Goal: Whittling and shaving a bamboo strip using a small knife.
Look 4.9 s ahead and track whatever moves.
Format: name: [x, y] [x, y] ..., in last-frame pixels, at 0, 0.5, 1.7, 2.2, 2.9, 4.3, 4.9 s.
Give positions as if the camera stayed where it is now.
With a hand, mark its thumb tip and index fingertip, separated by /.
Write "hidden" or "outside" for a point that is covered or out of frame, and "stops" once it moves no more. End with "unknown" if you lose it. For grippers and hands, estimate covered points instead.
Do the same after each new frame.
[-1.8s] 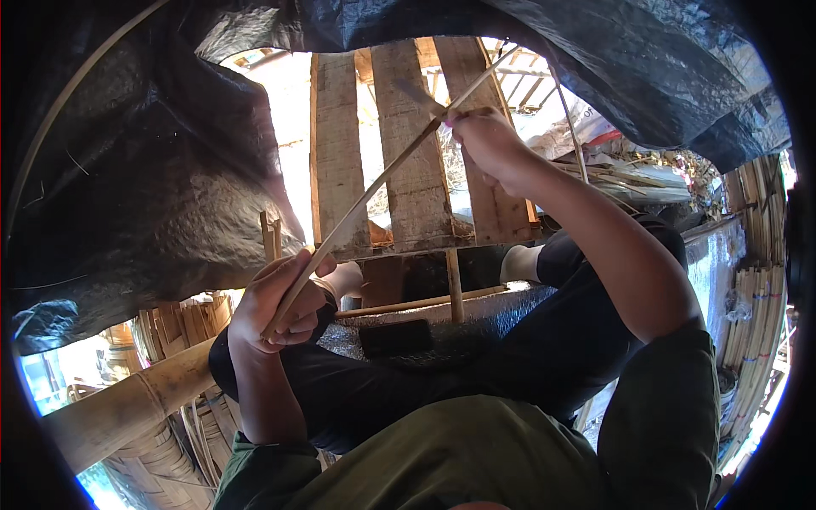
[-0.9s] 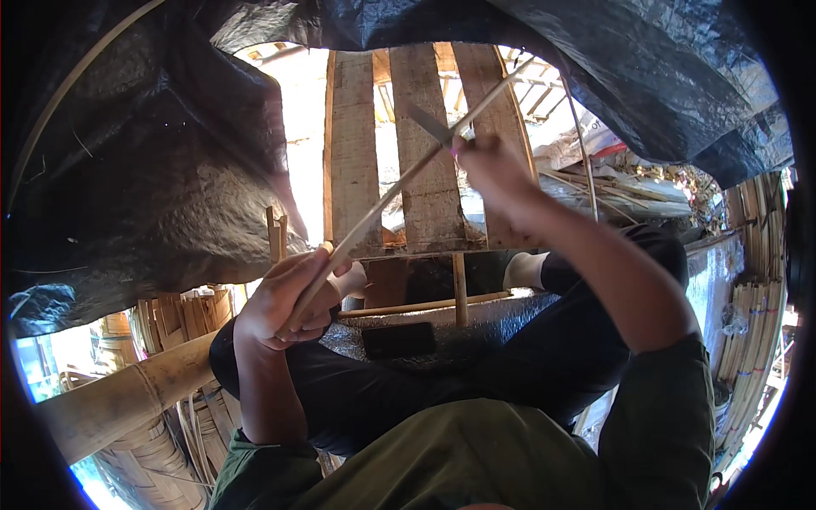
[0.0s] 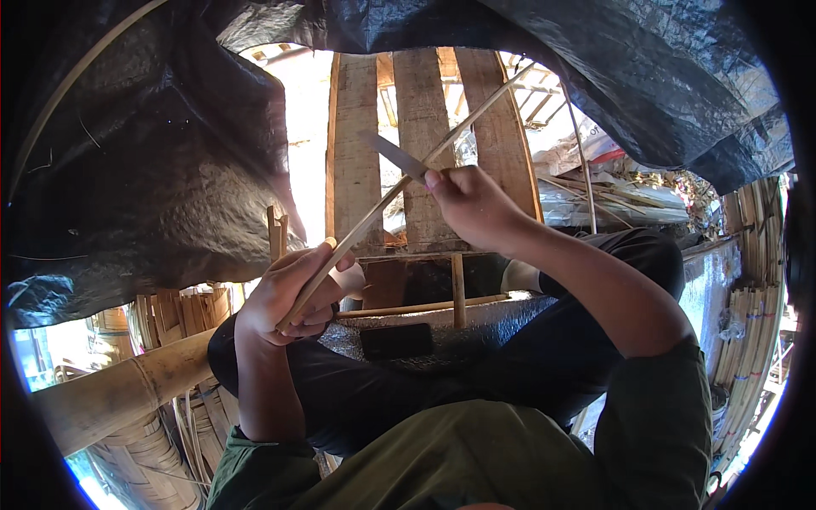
small knife with pink handle: [420, 172] [425, 162] [452, 135] [446, 147] [454, 141] [444, 136] [437, 143]
left hand: [319, 239]/[351, 262] [327, 241]/[347, 255] [336, 251]/[359, 281] [332, 247]/[355, 278] [334, 246]/[359, 277] [340, 241]/[365, 267] [340, 241]/[366, 267]
right hand: [439, 161]/[448, 203] [435, 156]/[455, 196] [468, 137]/[485, 179] [458, 136]/[481, 180] [468, 131]/[482, 169] [438, 152]/[462, 200] [443, 154]/[454, 204]

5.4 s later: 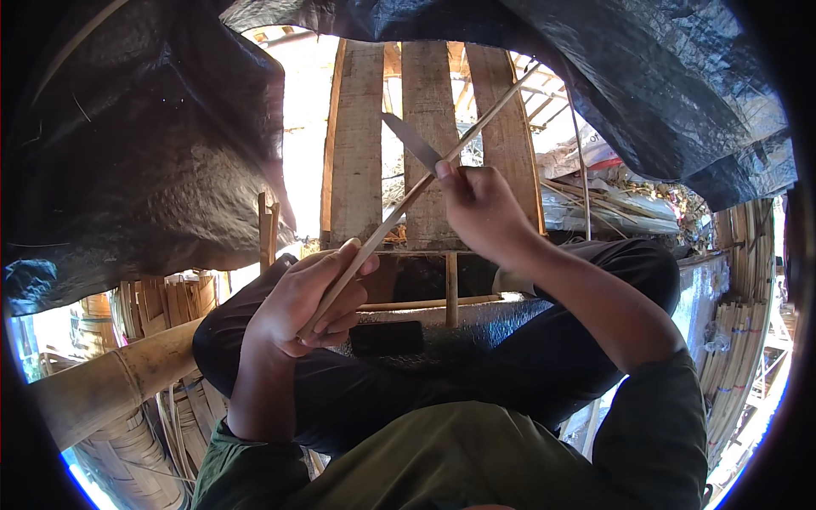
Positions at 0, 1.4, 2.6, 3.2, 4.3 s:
small knife with pink handle: [431, 159] [444, 140] [441, 155] [457, 133] [453, 142]
right hand: [445, 154]/[462, 205] [442, 149]/[470, 203] [455, 152]/[472, 203] [453, 142]/[474, 195] [461, 145]/[477, 192]

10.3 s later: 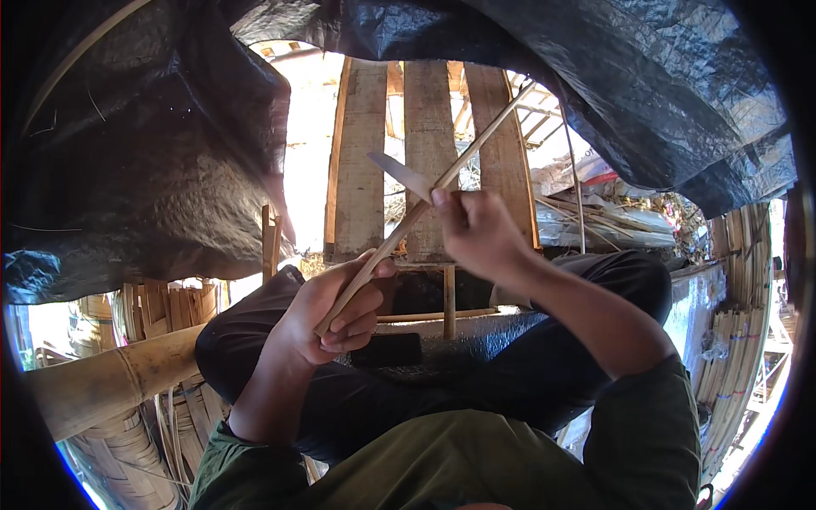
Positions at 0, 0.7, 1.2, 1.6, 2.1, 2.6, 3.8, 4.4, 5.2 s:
small knife with pink handle: [423, 189] [451, 160] [444, 170] [442, 169] [430, 190] [416, 203] [426, 202] [423, 209] [439, 184]
left hand: [361, 261]/[378, 268] [362, 253]/[385, 278] [364, 254]/[389, 282] [364, 252]/[389, 280] [360, 251]/[386, 280] [361, 250]/[386, 275] [365, 250]/[393, 277] [363, 249]/[390, 276] [363, 253]/[386, 283]
right hand: [441, 177]/[455, 224] [456, 160]/[480, 208] [454, 179]/[475, 223] [451, 182]/[471, 227] [445, 178]/[464, 228] [431, 196]/[454, 245] [446, 195]/[451, 226] [445, 206]/[452, 239] [460, 195]/[454, 221]

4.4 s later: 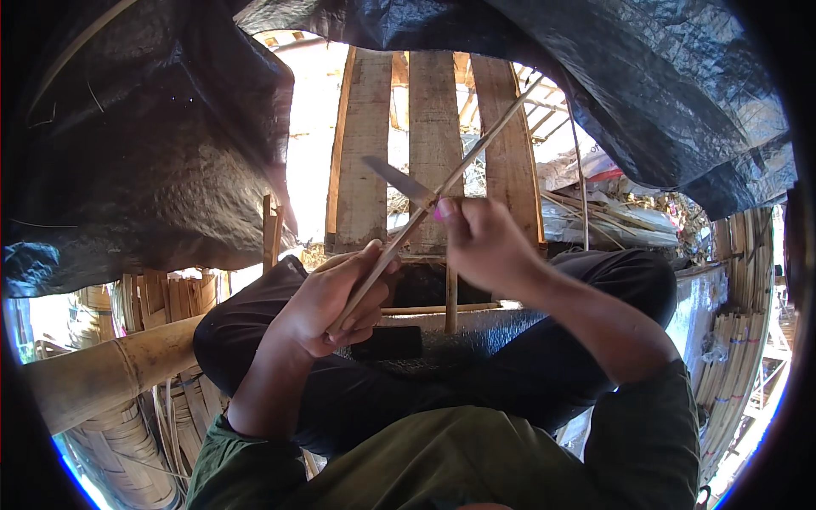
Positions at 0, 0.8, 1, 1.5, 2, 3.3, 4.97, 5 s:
long thin bamboo strip: [428, 205] [427, 201] [428, 201] [434, 199] [438, 185] [502, 232] [384, 205] [387, 203]
small knife with pink handle: [426, 200] [443, 175] [449, 181] [412, 207] [447, 158] [475, 150] [396, 155] [393, 149]
left hand: [364, 240]/[392, 267] [363, 244]/[387, 275] [365, 245]/[392, 276] [363, 242]/[392, 269] [361, 234]/[385, 256] [445, 299]/[461, 279] [330, 280]/[356, 260] [333, 274]/[360, 263]
right hand: [449, 197]/[455, 231] [464, 186]/[458, 213] [452, 195]/[449, 219] [429, 207]/[439, 244] [447, 159]/[459, 206] [493, 156]/[488, 177] [411, 187]/[413, 177] [409, 183]/[412, 177]

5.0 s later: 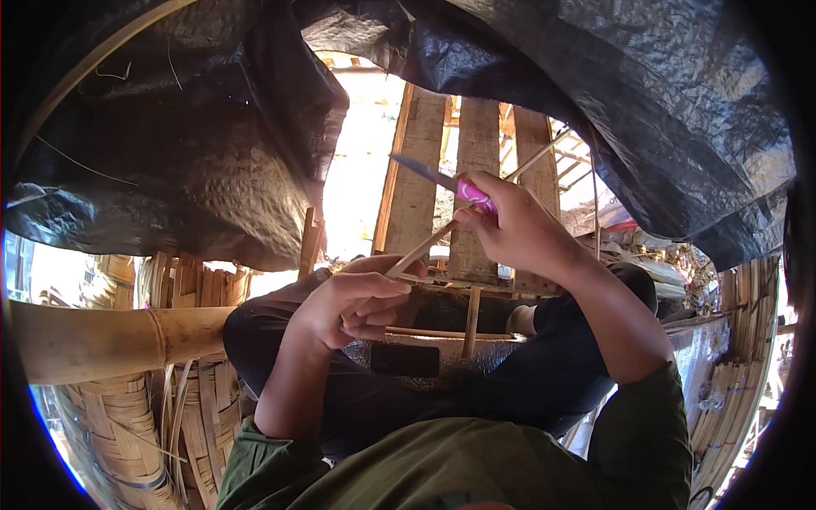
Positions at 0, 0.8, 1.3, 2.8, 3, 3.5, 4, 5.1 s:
long thin bamboo strip: [446, 228] [454, 233] [449, 238] [447, 233] [447, 235] [456, 250] [456, 257] [441, 255]
small knife with pink handle: [454, 185] [463, 226] [474, 213] [433, 237] [450, 220] [463, 283] [432, 299] [423, 320]
left hand: [395, 279]/[417, 274] [399, 265]/[412, 291] [395, 265]/[417, 287] [385, 267]/[419, 281] [383, 262]/[419, 279] [411, 277]/[449, 289] [418, 281]/[441, 290] [423, 273]/[435, 299]
right hand: [464, 214]/[466, 210] [477, 216]/[475, 245] [477, 220]/[474, 255] [450, 233]/[449, 255] [461, 223]/[458, 254] [479, 290]/[492, 312] [453, 300]/[455, 316] [456, 327]/[463, 328]

